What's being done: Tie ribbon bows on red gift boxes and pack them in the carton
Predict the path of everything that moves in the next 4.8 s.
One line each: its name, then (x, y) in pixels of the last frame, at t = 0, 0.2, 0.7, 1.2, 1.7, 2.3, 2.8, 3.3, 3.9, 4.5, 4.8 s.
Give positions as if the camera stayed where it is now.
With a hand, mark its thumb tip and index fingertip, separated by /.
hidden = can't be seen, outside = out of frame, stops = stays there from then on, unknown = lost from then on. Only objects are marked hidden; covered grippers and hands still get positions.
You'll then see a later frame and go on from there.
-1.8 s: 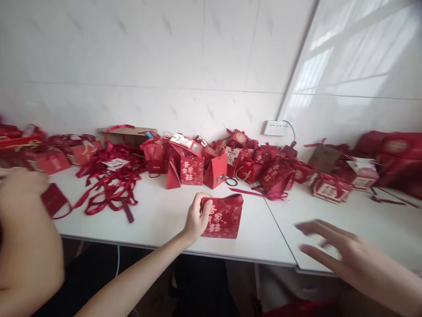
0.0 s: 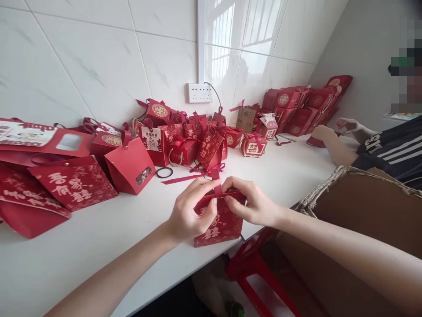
red triangular gift box with gold calligraphy: (218, 219) (218, 219) (218, 219) (217, 220) (218, 220) (217, 219) (222, 240) (196, 226) (222, 235) (215, 243) (213, 253)
left hand: (214, 198)/(226, 181) (214, 196)/(226, 180) (216, 197)/(208, 176) (214, 198)/(219, 198) (213, 197)/(220, 196) (205, 229)/(184, 194) (219, 293)/(159, 272) (139, 231)/(167, 213) (182, 280)/(177, 219) (191, 299)/(166, 236) outside/(156, 262)
right hand: (228, 199)/(226, 199) (228, 198)/(223, 198) (227, 199)/(222, 199) (226, 199)/(227, 200) (229, 200)/(229, 200) (228, 191)/(229, 192) (236, 195)/(231, 186) (228, 190)/(221, 194) (222, 189)/(217, 206) (239, 187)/(236, 195) (243, 189)/(238, 198)

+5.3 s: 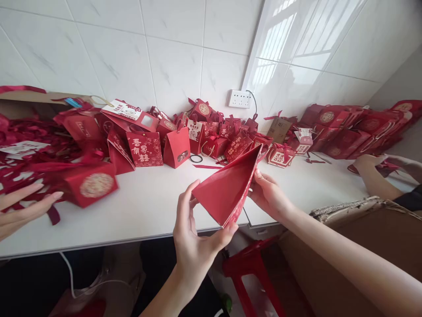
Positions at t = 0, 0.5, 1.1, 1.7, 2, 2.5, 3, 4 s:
red triangular gift box with gold calligraphy: (229, 190) (244, 209) (242, 237) (247, 241) (247, 240) (249, 244) (256, 183) (339, 225)
left hand: (232, 218)/(199, 181) (188, 225)/(188, 192) (229, 190)/(242, 169) (234, 194)/(252, 172) (235, 192)/(253, 171) (232, 192)/(244, 168) (243, 219)/(219, 183) (288, 207)/(276, 186)
right hand: (252, 169)/(247, 176) (264, 168)/(264, 181) (256, 182)/(262, 198) (250, 189)/(250, 200) (246, 193)/(253, 202) (258, 185)/(257, 202) (274, 160)/(276, 164) (385, 204)/(379, 211)

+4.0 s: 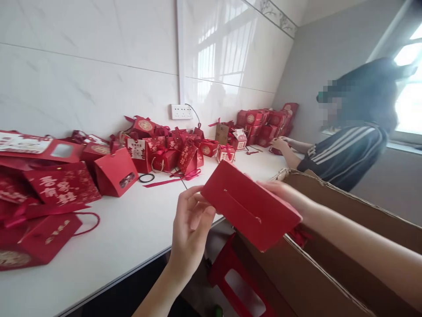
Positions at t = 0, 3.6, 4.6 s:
plain red gift box with window: (117, 173) (175, 207) (178, 206)
left hand: (211, 204)/(203, 189) (171, 174)/(170, 179) (172, 185)/(172, 182)

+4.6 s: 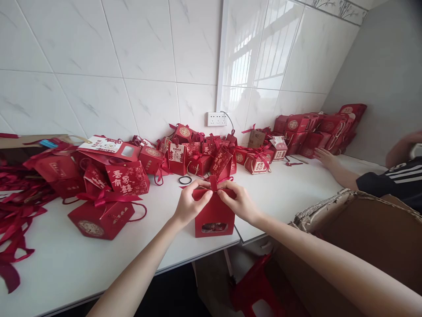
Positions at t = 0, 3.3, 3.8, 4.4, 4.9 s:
red faceted gift box with ribbon bow: (101, 217) (101, 217) (98, 217) (211, 230) (223, 219)
left hand: (212, 190)/(210, 187) (223, 235)/(230, 232) (112, 212)/(65, 205) (197, 237)/(210, 201) (208, 192)/(205, 196)

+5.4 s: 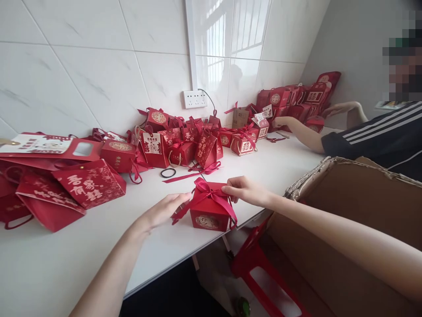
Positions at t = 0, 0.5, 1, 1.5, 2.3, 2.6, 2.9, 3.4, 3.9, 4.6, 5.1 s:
red faceted gift box with ribbon bow: (211, 208) (212, 206) (211, 207) (214, 208) (214, 209) (213, 209) (213, 209) (218, 211) (220, 208) stops
left hand: (192, 192)/(188, 206) (210, 214)/(205, 221) (204, 185)/(198, 191) (198, 187)/(190, 201) (217, 193)/(213, 196) (213, 193)/(210, 197) (213, 194)/(210, 197) (217, 194)/(215, 199) (212, 189)/(213, 193) (215, 192)/(212, 192) (220, 196)/(217, 199)
right hand: (219, 187)/(229, 195) (211, 220)/(212, 201) (226, 241)/(218, 227) (219, 189)/(231, 197) (223, 203)/(241, 212) (221, 197)/(237, 209) (223, 212)/(244, 209) (242, 219)/(263, 218) (210, 236)/(202, 228) (218, 236)/(219, 237) (217, 243)/(224, 247)

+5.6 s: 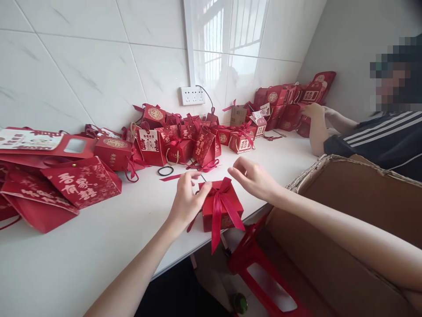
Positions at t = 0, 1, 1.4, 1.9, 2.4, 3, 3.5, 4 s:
red faceted gift box with ribbon bow: (221, 206) (216, 199) (217, 199) (218, 198) (217, 183) (229, 166) (262, 176) (306, 184)
left hand: (211, 183)/(204, 178) (199, 180)/(195, 191) (203, 179)/(198, 191) (202, 177)/(195, 191) (213, 196)/(208, 202) (199, 204)/(204, 205) (212, 201)/(217, 186) (292, 300)/(290, 305)
right hand: (228, 173)/(235, 180) (228, 180)/(235, 186) (221, 199)/(218, 178) (229, 236)/(228, 228) (221, 202)/(218, 166) (248, 158)/(236, 158) (274, 163)/(250, 177) (348, 167)/(305, 172)

